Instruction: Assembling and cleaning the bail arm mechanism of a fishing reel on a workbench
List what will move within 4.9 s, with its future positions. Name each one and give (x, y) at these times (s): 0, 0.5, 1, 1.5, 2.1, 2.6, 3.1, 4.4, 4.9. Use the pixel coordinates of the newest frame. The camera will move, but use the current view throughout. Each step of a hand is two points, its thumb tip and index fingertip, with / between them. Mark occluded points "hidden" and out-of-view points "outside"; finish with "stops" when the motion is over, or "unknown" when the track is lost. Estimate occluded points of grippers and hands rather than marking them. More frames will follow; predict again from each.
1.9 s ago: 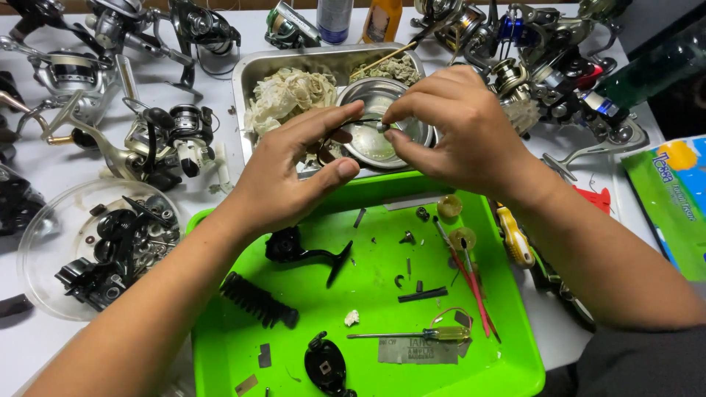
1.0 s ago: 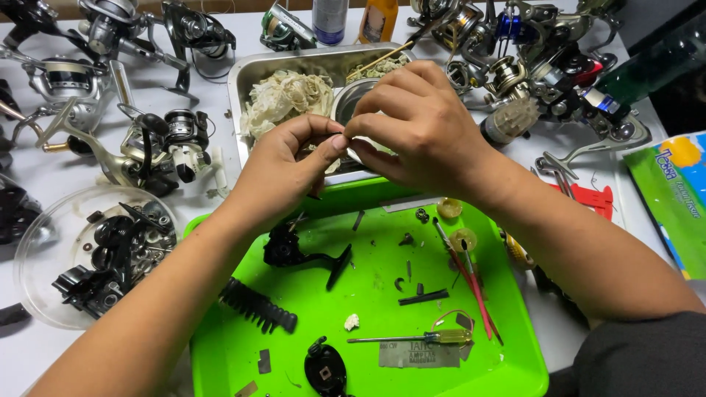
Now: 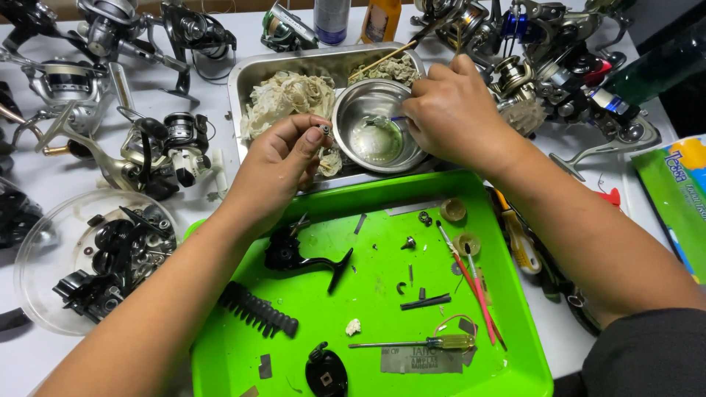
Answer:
bail arm wire with silver line roller: (324, 133) (324, 132) (325, 130) (322, 127) (248, 66) (216, 28) (248, 74) (273, 110) (270, 101)
small blue-handled brush: (388, 119) (388, 109) (367, 122) (402, 108) (390, 145) stops
crumpled stained tissue piece: (291, 97) (291, 97) (291, 97) (291, 97) (291, 97) (271, 105) (273, 104) (285, 142) (278, 141)
left hand: (317, 131)/(329, 130) (318, 131)/(330, 130) (319, 132)/(331, 128) (317, 130)/(327, 126) (239, 69)/(252, 68) (203, 35)/(224, 28) (242, 78)/(251, 78) (275, 109)/(280, 112) (268, 106)/(270, 110)
right hand: (408, 120)/(410, 115) (410, 111)/(405, 104) (389, 123)/(385, 114) (414, 113)/(413, 103) (357, 100)/(360, 98) (282, 96)/(289, 92) (282, 64)/(299, 65) (291, 111)/(278, 108) (283, 115)/(275, 100)

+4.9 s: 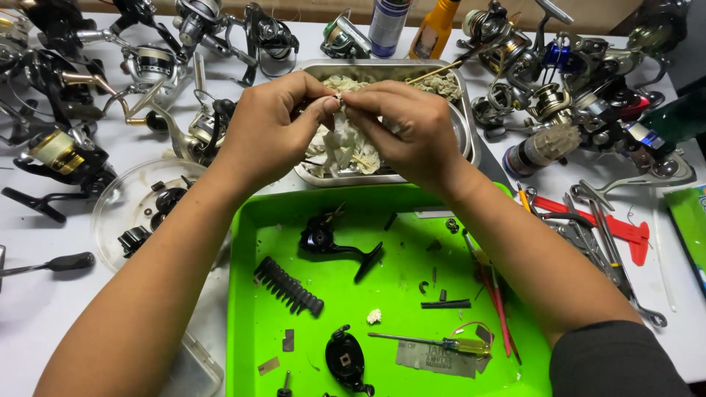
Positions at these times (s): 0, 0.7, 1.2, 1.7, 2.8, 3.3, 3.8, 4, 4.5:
bail arm wire with silver line roller: (335, 99) (343, 115) (340, 109) (338, 103) (355, 109) (371, 158) (387, 204) (395, 258) (394, 257)
crumpled stained tissue piece: (344, 132) (346, 135) (346, 134) (342, 131) (354, 148) stops
left hand: (333, 103)/(333, 108) (324, 114)/(324, 126) (342, 113)/(333, 108) (336, 104)/(336, 107) (342, 104)/(356, 108) (340, 120)/(337, 146) (382, 202)/(390, 207) (388, 253)/(399, 257) (380, 251)/(396, 253)
right hand: (347, 112)/(343, 97) (355, 114)/(355, 116) (358, 113)/(356, 114) (355, 108)/(357, 109) (351, 117)/(357, 94) (447, 207)/(456, 184) (463, 280)/(448, 268) (459, 278)/(436, 270) (448, 269)/(445, 269)

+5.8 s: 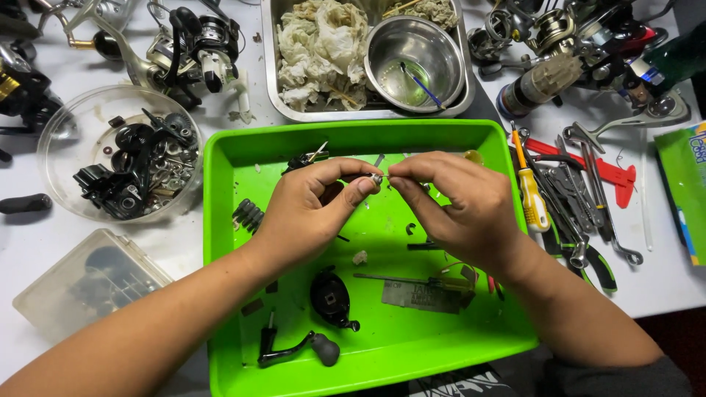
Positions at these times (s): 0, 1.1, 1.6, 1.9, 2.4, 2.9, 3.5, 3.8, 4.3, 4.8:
bail arm wire with silver line roller: (375, 180) (375, 188) (378, 187) (381, 192) (377, 189) (378, 191) (375, 193) (372, 197) (365, 200) (372, 194)
left hand: (372, 184)/(380, 180) (374, 192)/(383, 190) (377, 197)/(381, 182) (378, 198)/(383, 188) (374, 193)/(381, 191) (374, 204)/(376, 185) (371, 203)/(376, 190) (369, 203)/(376, 196) (369, 206)/(376, 217) (364, 196)/(378, 192)
right hand: (393, 179)/(395, 173) (396, 199)/(391, 189) (390, 189)/(398, 185) (401, 200)/(398, 193) (392, 197)/(393, 191) (388, 197)/(395, 191) (396, 203)/(392, 195) (394, 211)/(386, 198) (400, 233)/(378, 211) (391, 198)/(385, 197)

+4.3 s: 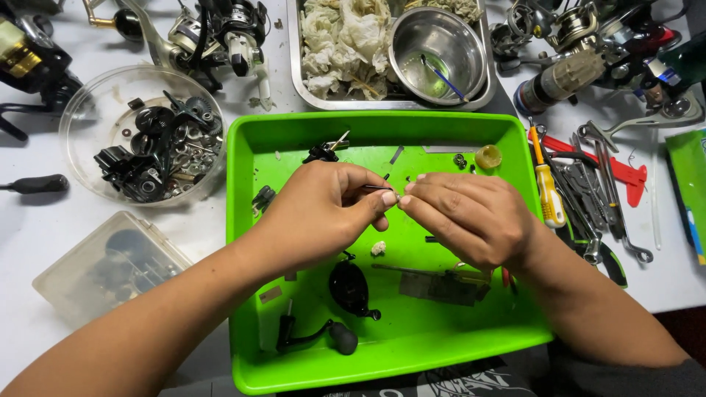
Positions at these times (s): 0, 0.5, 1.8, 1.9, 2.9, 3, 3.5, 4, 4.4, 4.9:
bail arm wire with silver line roller: (388, 191) (396, 185) (395, 175) (396, 175) (396, 181) (396, 181) (394, 179) (393, 178) (395, 175) (390, 168)
left hand: (393, 196)/(398, 208) (390, 186)/(402, 183) (401, 181)/(409, 162) (401, 181)/(410, 162) (399, 184)/(414, 166) (399, 185)/(414, 167) (398, 185)/(413, 168) (396, 183)/(411, 168) (399, 180)/(409, 164) (386, 167)/(409, 170)
right hand: (428, 223)/(405, 201) (418, 189)/(413, 187) (420, 172)/(416, 172) (420, 172)/(416, 173) (414, 177)/(413, 181) (415, 176)/(415, 183) (415, 176)/(413, 184) (415, 174)/(410, 184) (417, 168)/(415, 170) (422, 166)/(422, 158)

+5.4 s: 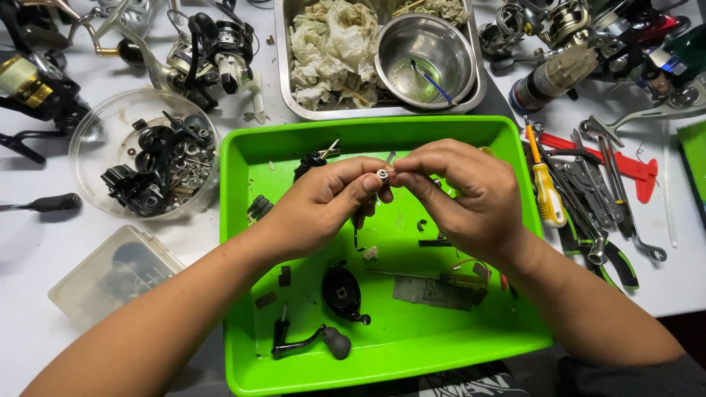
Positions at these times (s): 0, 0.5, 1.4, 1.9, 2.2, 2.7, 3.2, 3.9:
left hand: (374, 178)/(397, 179) (372, 179)/(399, 172) (377, 178)/(400, 168) (378, 184)/(398, 170) (380, 186)/(394, 169) (380, 188)/(390, 170) (378, 185)/(387, 169) (378, 199)/(379, 176)
right hand: (401, 169)/(395, 164) (402, 172)/(397, 172) (399, 179)/(396, 181) (400, 179)/(399, 180) (401, 176)/(396, 182) (398, 181)/(391, 188) (396, 181)/(387, 186) (396, 189)/(389, 195)

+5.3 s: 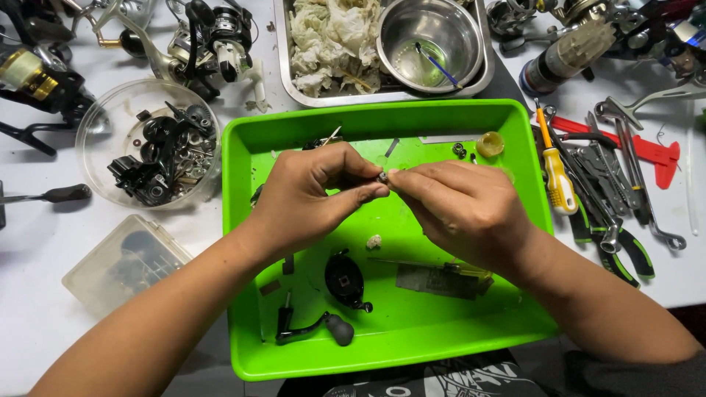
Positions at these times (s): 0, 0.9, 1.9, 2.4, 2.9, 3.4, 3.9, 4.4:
left hand: (378, 190)/(378, 174) (376, 176)/(384, 158) (380, 179)/(389, 159) (381, 182)/(386, 163) (381, 183)/(386, 165) (381, 183)/(386, 173) (378, 185)/(378, 171) (381, 189)/(380, 178)
right hand: (402, 177)/(388, 185) (399, 167)/(393, 170) (398, 171)/(390, 176) (399, 173)/(389, 181) (398, 175)/(386, 182) (403, 178)/(391, 184) (399, 179)/(389, 183) (402, 171)/(391, 173)

